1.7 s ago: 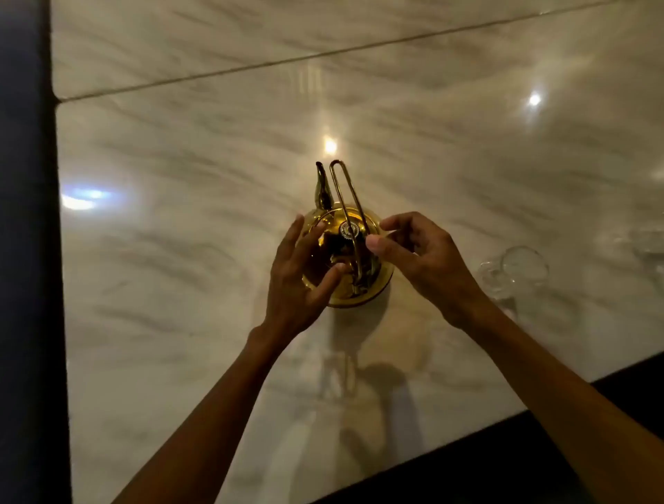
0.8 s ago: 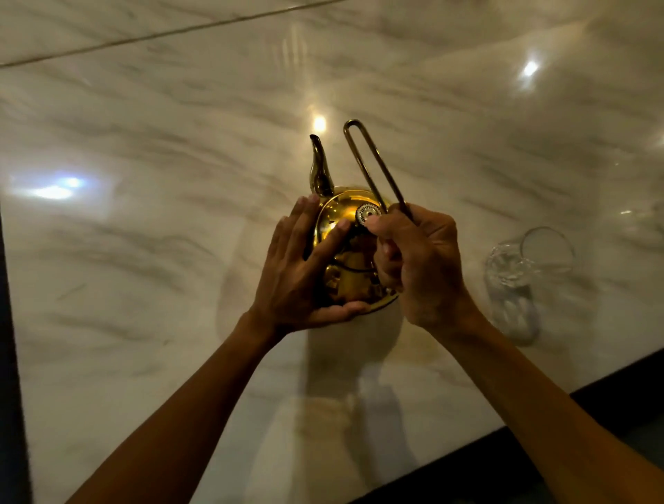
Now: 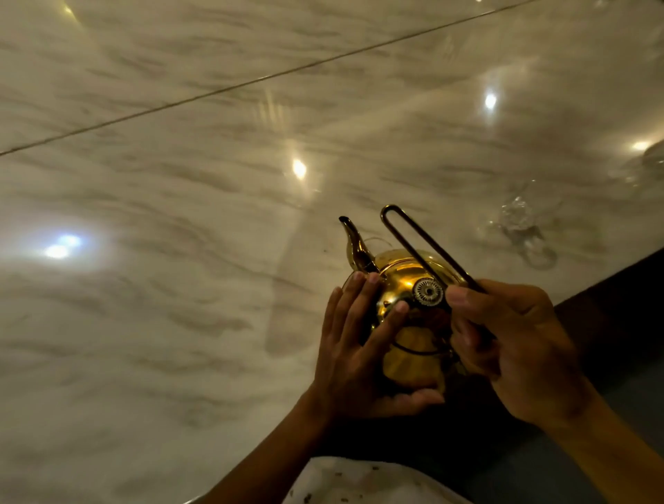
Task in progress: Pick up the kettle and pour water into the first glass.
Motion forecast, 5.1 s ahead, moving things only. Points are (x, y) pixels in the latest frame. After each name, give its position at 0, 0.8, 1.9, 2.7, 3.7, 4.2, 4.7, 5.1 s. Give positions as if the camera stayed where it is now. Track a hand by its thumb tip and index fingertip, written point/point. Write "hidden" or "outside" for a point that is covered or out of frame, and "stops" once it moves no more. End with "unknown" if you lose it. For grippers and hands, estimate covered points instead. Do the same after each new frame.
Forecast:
gold metal kettle: (413, 324) (474, 346) (478, 345) (480, 349) (457, 351) (448, 350) (440, 341) (440, 341)
left hand: (445, 382)/(407, 287) (495, 385)/(444, 302) (486, 370)/(430, 292) (481, 374)/(430, 294) (462, 380)/(419, 296) (456, 384)/(421, 302) (456, 392)/(432, 309) (453, 393)/(432, 309)
right hand: (473, 293)/(479, 344) (458, 275)/(488, 312) (424, 249)/(450, 281) (419, 249)/(439, 281) (414, 254)/(433, 287) (429, 266)/(449, 302) (445, 296)/(460, 331) (452, 302)/(466, 323)

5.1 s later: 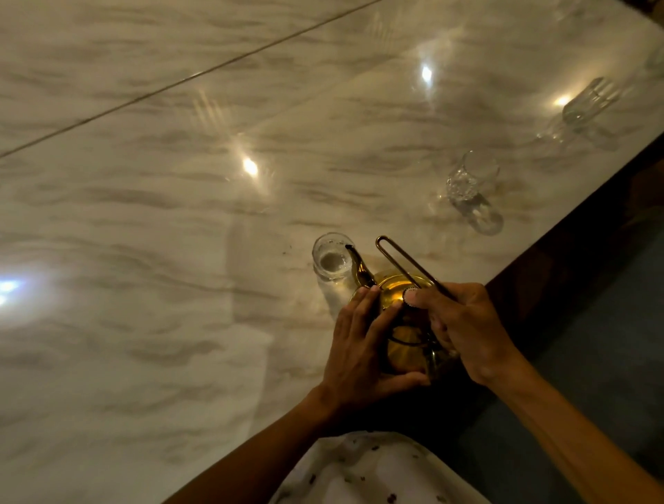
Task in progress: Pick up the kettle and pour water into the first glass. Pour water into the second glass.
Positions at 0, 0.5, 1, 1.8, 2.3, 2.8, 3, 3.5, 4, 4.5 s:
gold metal kettle: (407, 326) (486, 289) (626, 198) (631, 179) (626, 179) (625, 179) (633, 175) (626, 179) (630, 182) (618, 192)
left hand: (428, 372)/(396, 296) (496, 335)/(471, 254) (621, 235)/(580, 168) (634, 199)/(563, 161) (633, 194)/(558, 159) (618, 199)/(568, 156) (623, 196)/(579, 149) (621, 199)/(571, 155) (628, 202)/(572, 158) (615, 217)/(553, 172)
right hand: (410, 288)/(424, 310) (508, 224)/(543, 261) (622, 136)/outside (576, 116)/(606, 124) (564, 112)/(584, 121) (561, 113)/(583, 120) (565, 110)/(585, 117) (563, 114)/(585, 122) (569, 115)/(589, 125) (571, 126)/(605, 132)

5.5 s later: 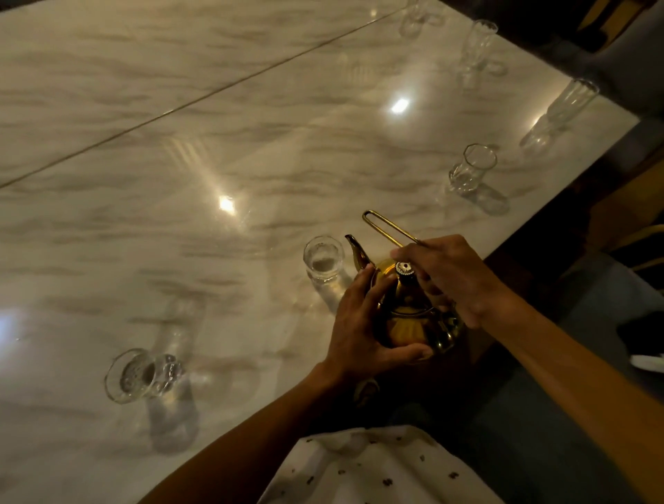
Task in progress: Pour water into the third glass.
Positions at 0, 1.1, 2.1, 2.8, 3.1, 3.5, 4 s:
gold metal kettle: (411, 312) (616, 164) (611, 143) (608, 142) (607, 144) (604, 147) (600, 154)
left hand: (427, 343)/(393, 268) (617, 188)/(558, 152) (609, 160)/(553, 132) (603, 158)/(548, 133) (603, 159)/(542, 136) (601, 164)/(540, 141) (602, 175)/(543, 145)
right hand: (394, 245)/(423, 269) (577, 106)/(613, 112) (537, 98)/(561, 97) (534, 97)/(559, 96) (534, 96)/(557, 99) (533, 98)/(557, 103) (542, 104)/(566, 111)

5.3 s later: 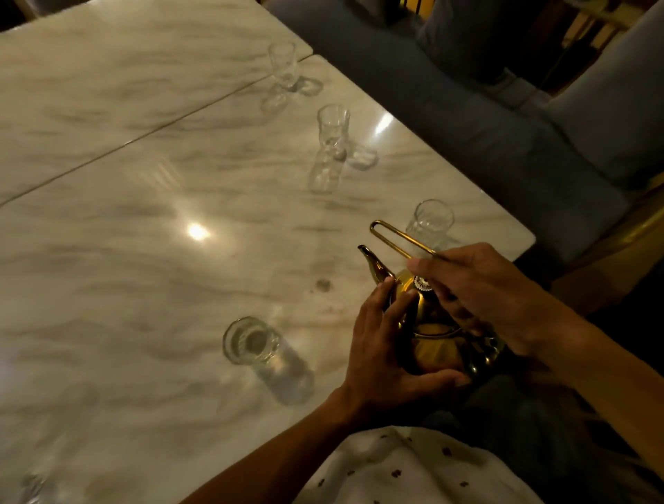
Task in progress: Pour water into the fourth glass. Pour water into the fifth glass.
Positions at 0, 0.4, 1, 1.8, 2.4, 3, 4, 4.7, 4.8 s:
gold metal kettle: (438, 327) (528, 260) (555, 245) (573, 222) (567, 221) (560, 221) (550, 241) (536, 249) (540, 242)
left hand: (457, 371)/(410, 282) (541, 301)/(487, 225) (555, 274)/(499, 218) (599, 233)/(520, 194) (576, 239)/(511, 195) (570, 240)/(504, 196) (571, 262)/(500, 215) (549, 293)/(509, 214) (549, 289)/(511, 211)
right hand: (408, 257)/(441, 291) (492, 192)/(532, 213) (484, 168)/(510, 182) (474, 162)/(496, 167) (472, 159)/(493, 164) (467, 159)/(488, 166) (478, 172)/(506, 184) (517, 179)/(552, 201) (527, 173)/(563, 195)

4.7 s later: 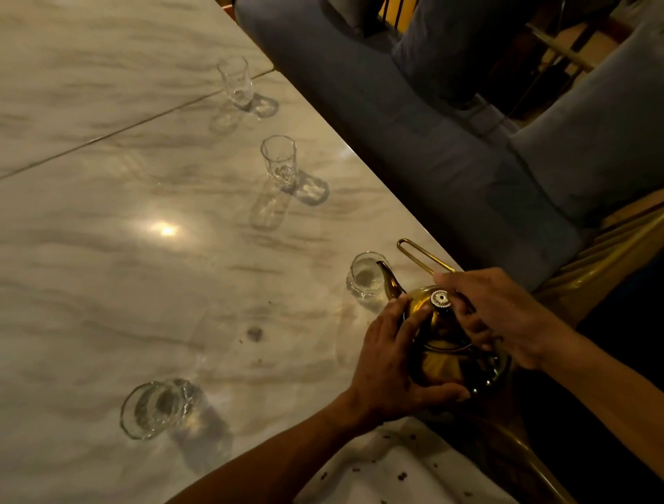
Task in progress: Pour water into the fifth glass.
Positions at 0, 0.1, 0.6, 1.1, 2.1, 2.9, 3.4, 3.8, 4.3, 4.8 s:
gold metal kettle: (448, 345) (453, 337) (521, 239) (520, 163) (477, 94) (378, 36) (352, 24) (330, 30) (320, 32) (318, 24)
left hand: (464, 385)/(431, 295) (466, 379)/(434, 291) (532, 288)/(477, 227) (528, 217)/(473, 163) (476, 122)/(417, 99) (385, 61)/(334, 59) (357, 19)/(319, 36) (334, 26)/(295, 72) (326, 30)/(288, 68) (327, 19)/(287, 63)
right hand: (432, 269)/(460, 305) (442, 265)/(471, 301) (533, 206)/(574, 213) (535, 114)/(615, 117) (454, 51)/(477, 54) (339, 20)/(365, 10) (303, 44)/(321, 32) (284, 65)/(299, 52) (273, 75)/(289, 57) (271, 67)/(284, 49)

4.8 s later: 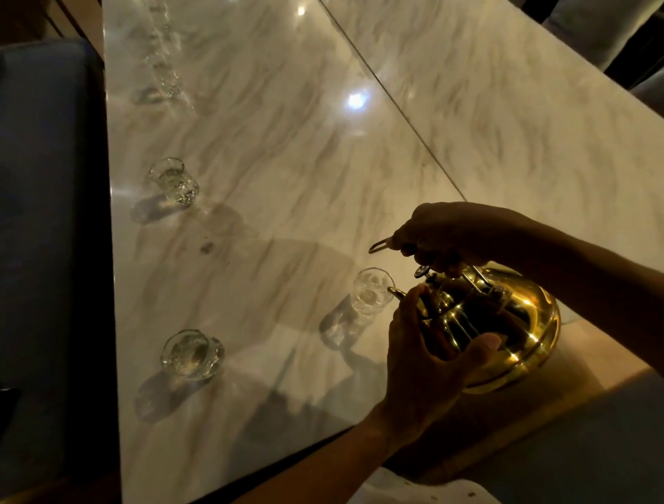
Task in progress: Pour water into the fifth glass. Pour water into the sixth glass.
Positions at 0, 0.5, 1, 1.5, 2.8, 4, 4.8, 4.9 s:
gold metal kettle: (486, 324) (482, 332) (484, 338) (485, 342) (469, 372) outside outside outside
left hand: (500, 341)/(437, 281) (500, 348)/(435, 287) (493, 355)/(435, 290) (499, 357)/(433, 290) (484, 393)/(442, 312) outside/(641, 282) outside/(620, 257) outside/(618, 255)
right hand: (393, 245)/(407, 257) (385, 252)/(399, 269) (387, 255)/(400, 273) (389, 255)/(403, 274) (425, 291)/(443, 317) (649, 259)/outside (592, 233)/(622, 245) (587, 232)/(617, 242)

